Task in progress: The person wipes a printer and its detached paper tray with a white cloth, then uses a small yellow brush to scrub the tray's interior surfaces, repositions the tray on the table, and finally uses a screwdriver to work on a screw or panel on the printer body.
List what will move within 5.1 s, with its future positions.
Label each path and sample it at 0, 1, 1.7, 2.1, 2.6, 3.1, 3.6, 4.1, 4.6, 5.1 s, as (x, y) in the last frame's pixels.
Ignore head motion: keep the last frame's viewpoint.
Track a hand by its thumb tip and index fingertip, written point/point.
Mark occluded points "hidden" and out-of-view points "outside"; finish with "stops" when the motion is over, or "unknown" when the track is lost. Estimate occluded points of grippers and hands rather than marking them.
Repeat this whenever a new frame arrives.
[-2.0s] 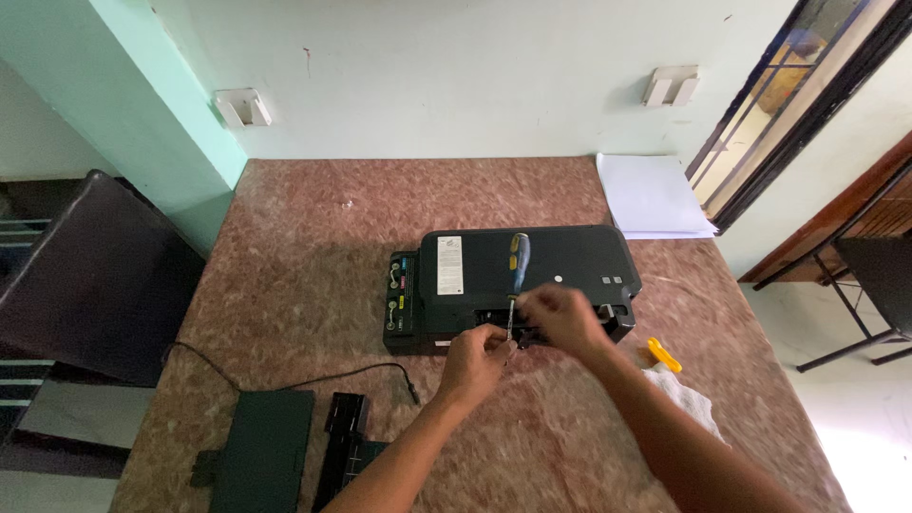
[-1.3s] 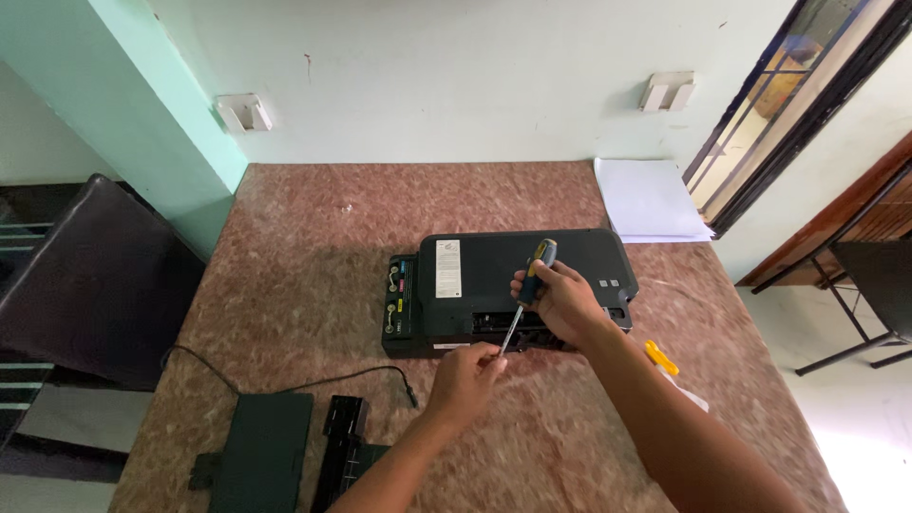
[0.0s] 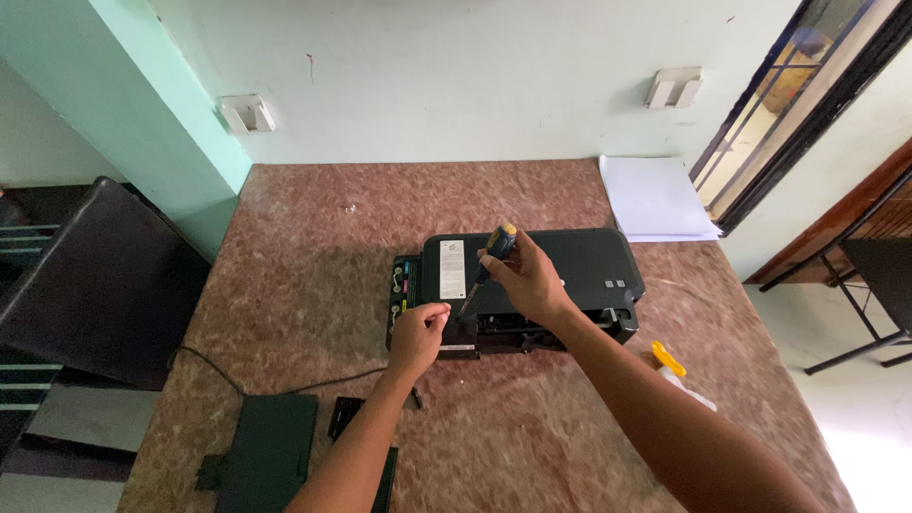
blue and yellow screwdriver: (486, 268) (459, 270) (454, 271) (452, 272) (451, 277) (454, 277) (451, 276) (449, 277) (452, 275) (454, 271)
right hand: (488, 257)/(491, 247) (454, 271)/(459, 254) (446, 264)/(451, 237) (440, 267)/(453, 243) (442, 270)/(442, 241) (445, 267)/(448, 238) (441, 270)/(441, 238) (441, 270)/(436, 235) (449, 265)/(443, 235) (453, 261)/(451, 233)

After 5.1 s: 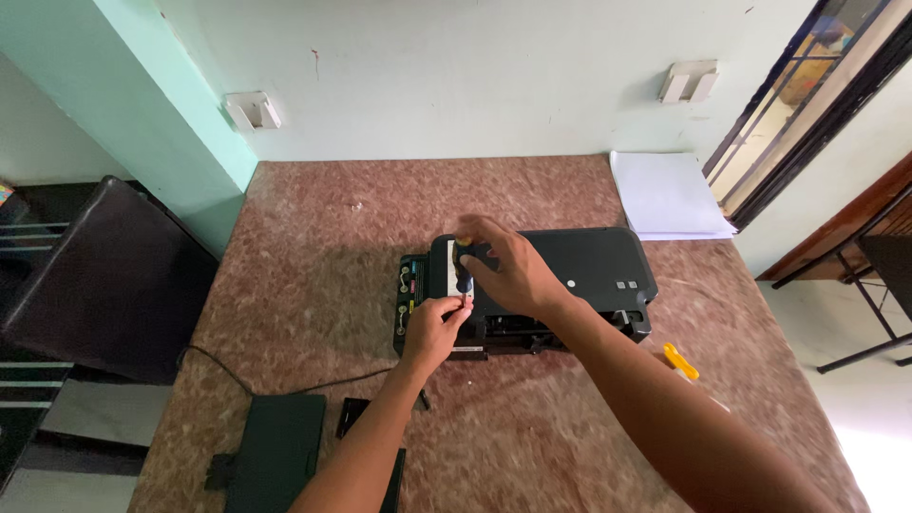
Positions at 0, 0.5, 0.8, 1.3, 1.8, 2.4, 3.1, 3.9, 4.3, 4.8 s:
left hand: (470, 309)/(469, 300) (471, 309)/(465, 305) (470, 309)/(467, 303) (471, 309)/(465, 302) (471, 307)/(463, 305) (471, 308)/(464, 307) (472, 308)/(463, 305) (469, 311)/(462, 305) (462, 326)/(459, 314) (463, 320)/(456, 318)

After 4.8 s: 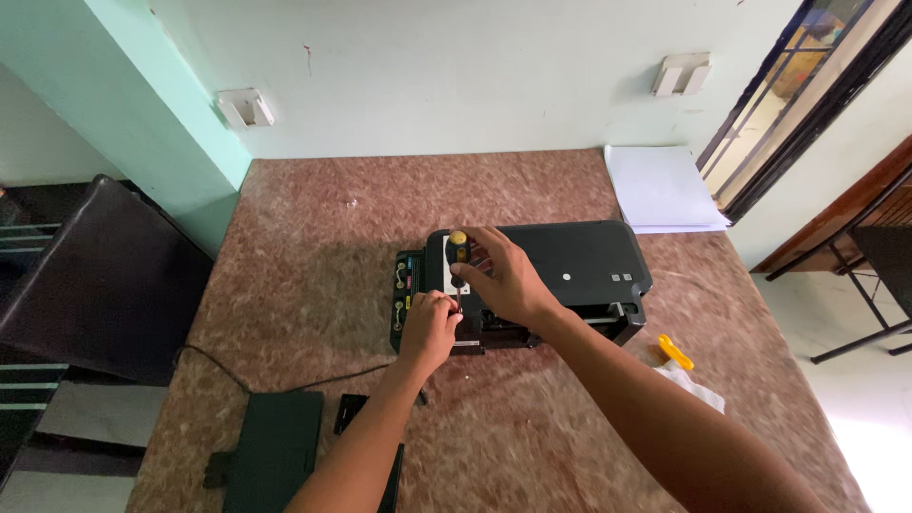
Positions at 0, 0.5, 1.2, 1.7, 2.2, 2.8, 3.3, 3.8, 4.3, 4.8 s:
blue and yellow screwdriver: (457, 268) (466, 263) (472, 279) (510, 311) (526, 310) (531, 311) (557, 297) (624, 267) (660, 243) (649, 243)
left hand: (459, 316)/(452, 313) (458, 315)/(451, 313) (440, 362)/(434, 363) (421, 434)/(418, 437) (424, 452)/(421, 457) (424, 454)/(422, 458) (427, 405)/(425, 400) (534, 313)/(532, 308) (611, 285)/(610, 271) (638, 275)/(627, 275)
right hand: (454, 267)/(458, 230) (465, 254)/(472, 221) (475, 260)/(479, 241) (504, 285)/(511, 266) (521, 284)/(529, 264) (529, 286)/(536, 266) (558, 273)/(563, 254) (631, 242)/(643, 221) (666, 227)/(675, 202) (660, 232)/(667, 205)

